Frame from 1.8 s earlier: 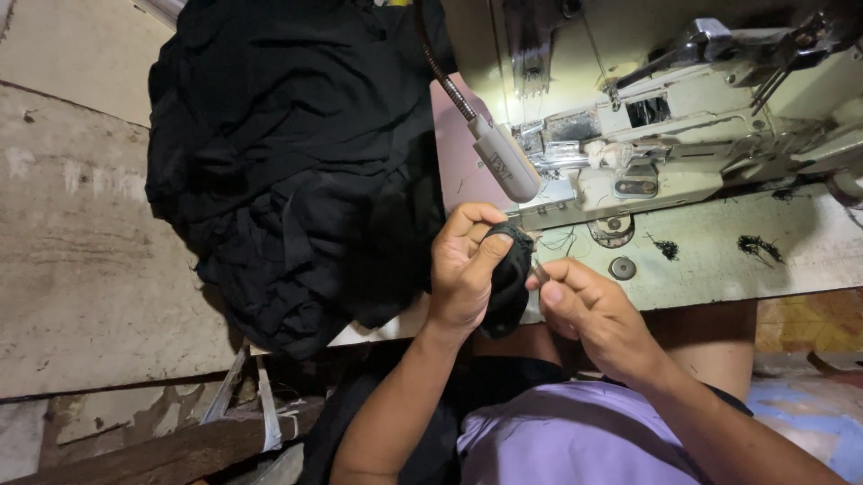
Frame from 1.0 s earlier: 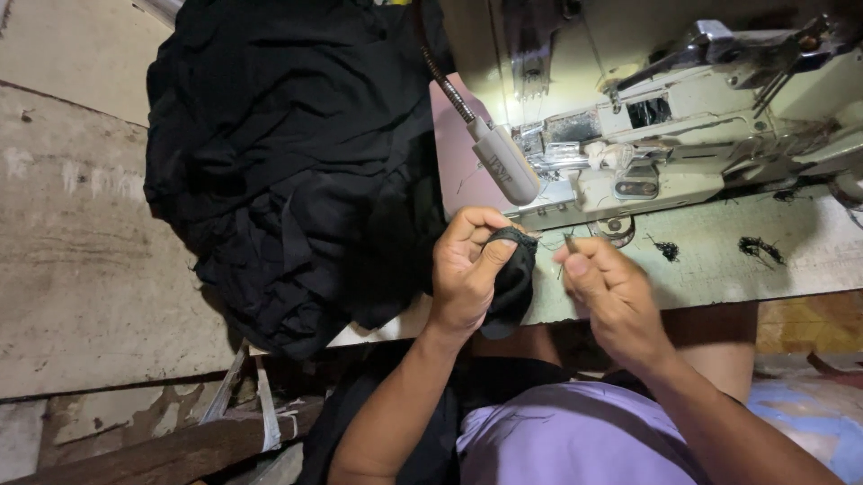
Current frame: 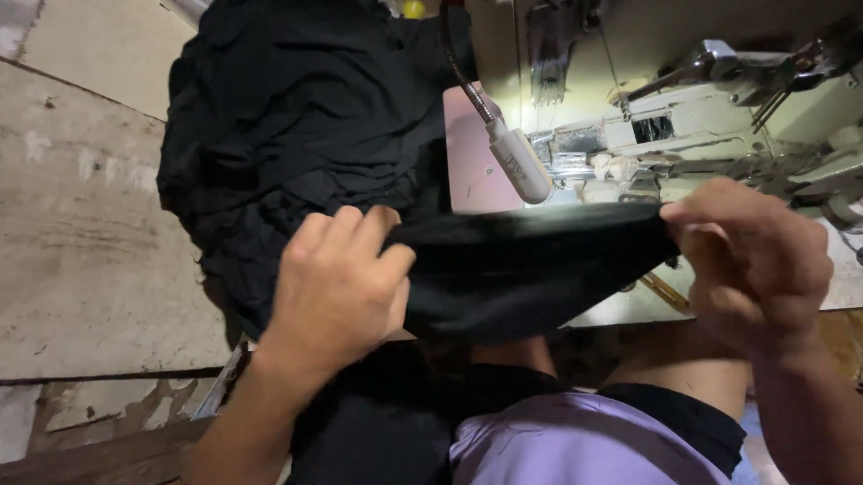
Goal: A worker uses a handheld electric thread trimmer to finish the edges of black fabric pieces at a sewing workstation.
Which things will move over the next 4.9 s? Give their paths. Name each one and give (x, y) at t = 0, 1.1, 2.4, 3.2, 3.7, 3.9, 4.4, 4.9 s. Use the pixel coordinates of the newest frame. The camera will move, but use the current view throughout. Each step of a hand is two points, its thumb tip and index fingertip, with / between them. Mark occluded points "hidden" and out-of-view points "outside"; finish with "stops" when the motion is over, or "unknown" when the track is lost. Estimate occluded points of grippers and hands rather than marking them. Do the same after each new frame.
black fabric garment: (519, 269) (494, 253) (500, 248) (560, 252) (560, 265) (545, 252) (528, 245) (470, 272)
left hand: (391, 272)/(383, 271) (400, 194)/(407, 188) (411, 141)/(413, 134) (464, 215)/(464, 220) (408, 254)/(420, 247) (400, 212)/(394, 216) (375, 166)/(386, 158) (385, 151)/(388, 142)
right hand: (698, 267)/(675, 214) (608, 270)/(600, 252) (632, 221)/(625, 209) (675, 190)/(707, 232) (777, 181)/(802, 177) unknown

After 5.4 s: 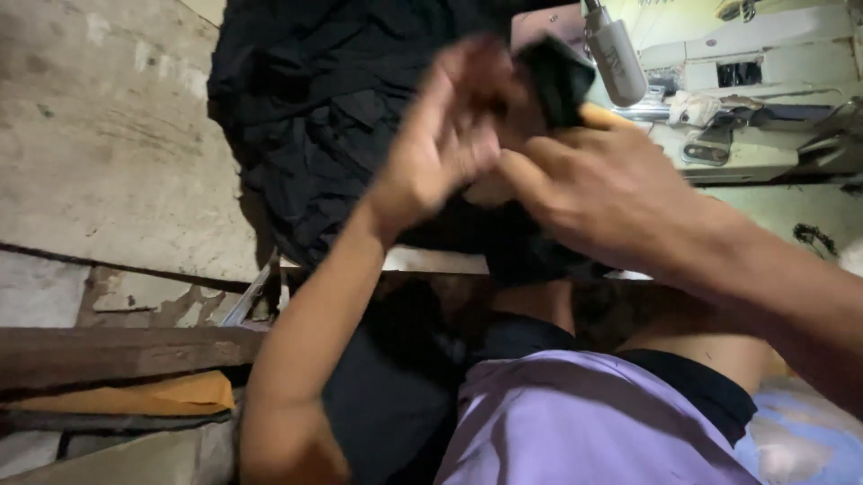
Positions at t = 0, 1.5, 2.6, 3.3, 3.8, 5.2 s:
black fabric garment: (539, 222) (594, 181) (558, 155) (565, 138) (579, 178) (561, 150)
orange thread snips: hidden (685, 238) (746, 212) (617, 189) (733, 197) (803, 199)
white gooseneck lamp: (616, 61) (637, 85) stops
left hand: (498, 138)/(482, 45) (673, 64)/(653, 75) (575, 202)/(567, 213) (606, 192)/(594, 199) (517, 116)/(523, 121) (569, 194)/(562, 175)
right hand: (525, 177)/(536, 180) (662, 201)/(670, 183) (759, 230)/(745, 196) (624, 191)/(629, 180) (725, 195)/(738, 181) (612, 182)/(642, 150)

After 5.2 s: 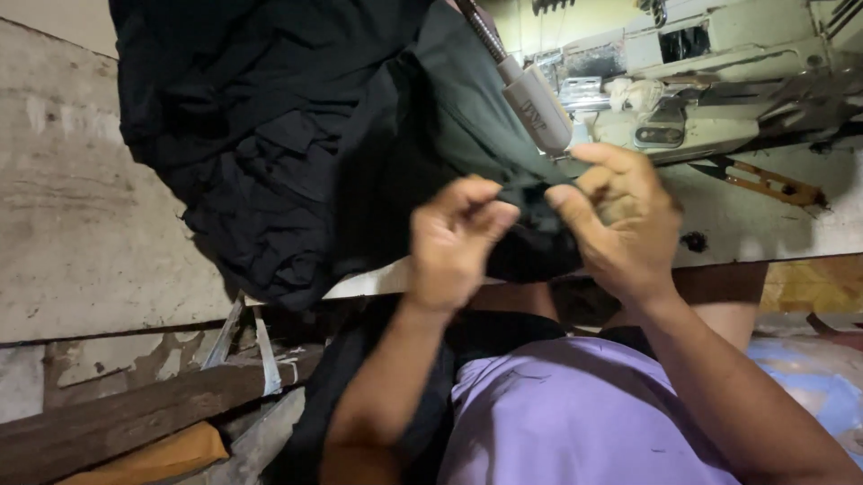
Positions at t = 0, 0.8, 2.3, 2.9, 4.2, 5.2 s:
black fabric garment: (492, 168) (515, 204) (505, 203) (491, 185) (528, 193) (495, 193)
left hand: (512, 211)/(501, 191) (473, 182)/(481, 170) (488, 84)/(485, 93) (491, 71)/(480, 73) (505, 172)/(531, 154) (450, 248)/(434, 244)
right hand: (558, 188)/(585, 148) (596, 172)/(571, 190) (548, 197)/(575, 228) (559, 177)/(596, 214) (564, 199)/(557, 197) (568, 215)/(565, 209)

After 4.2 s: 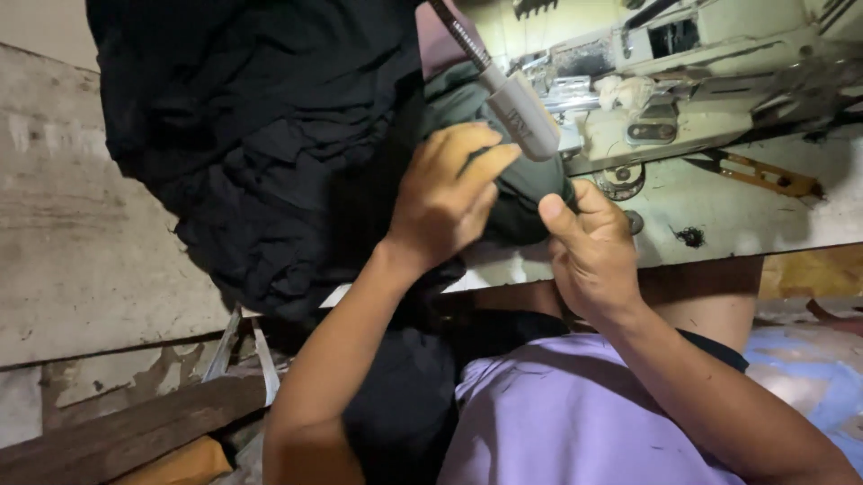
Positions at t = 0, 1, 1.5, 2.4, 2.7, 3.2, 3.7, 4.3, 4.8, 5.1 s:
black fabric garment: (512, 195) (477, 198) (461, 193) (484, 197) (485, 187) (407, 202) (400, 183) (446, 203) (483, 232) (497, 210)
left hand: (489, 174)/(513, 155) (435, 256)/(420, 252) (395, 266)/(390, 274) (451, 274)/(466, 275) (531, 312)/(500, 240) (358, 263)/(378, 254) (322, 195)/(356, 206) (487, 312)/(497, 314) (509, 199)/(512, 175) (490, 160)/(487, 153)
right hand: (550, 198)/(543, 195) (554, 216)/(551, 209) (558, 201)/(551, 190) (576, 208)/(577, 217) (558, 234)/(550, 237) (532, 219)/(520, 229) (341, 264)/(325, 275) (532, 190)/(506, 185) (540, 183)/(527, 182) (563, 175)/(549, 199)

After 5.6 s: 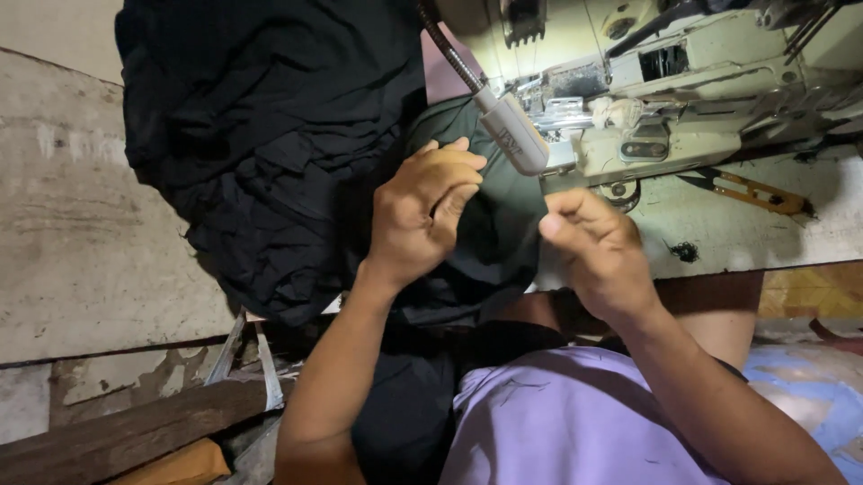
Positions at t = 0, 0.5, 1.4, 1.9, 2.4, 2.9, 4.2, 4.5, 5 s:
black fabric garment: (492, 229) (492, 228) (487, 229) (488, 228) (489, 229) (469, 203) (474, 206) (466, 213) (501, 240)
left hand: (479, 182)/(478, 184) (478, 182)/(477, 186) (476, 183)/(476, 187) (476, 182)/(477, 188) (476, 182)/(477, 188) (484, 283)/(478, 274) (466, 213)/(428, 164) (396, 189)/(401, 172) (501, 187)/(513, 161)
right hand: (551, 222)/(537, 212) (558, 201)/(545, 195) (529, 217)/(517, 210) (526, 215)/(513, 211) (534, 245)/(534, 245) (551, 214)/(559, 240) (536, 209)/(520, 208) (543, 209)/(531, 215) (541, 195)/(530, 204)

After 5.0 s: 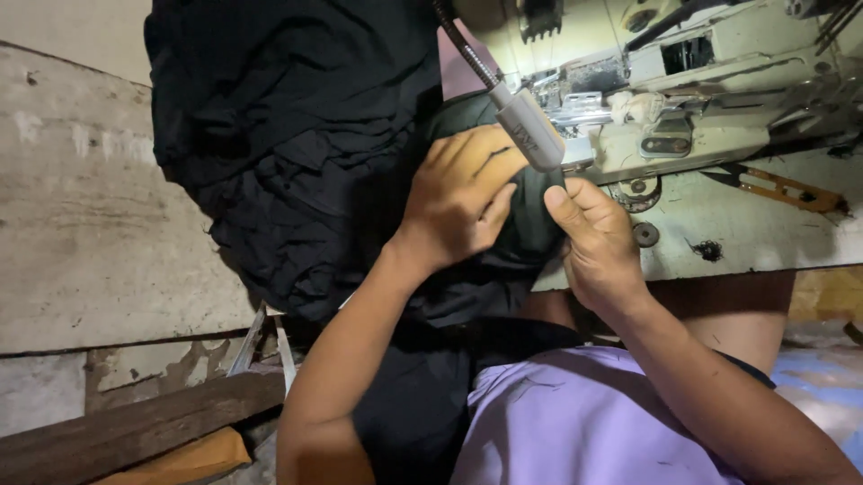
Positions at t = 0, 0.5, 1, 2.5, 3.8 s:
left hand: (512, 183)/(525, 157) (520, 176)/(516, 173) (523, 174)/(520, 174) (508, 184)/(503, 179) (480, 154)/(500, 148)
right hand: (554, 190)/(542, 200) (573, 185)/(557, 183) (578, 182)/(563, 182) (562, 218)/(550, 206) (566, 201)/(553, 194)

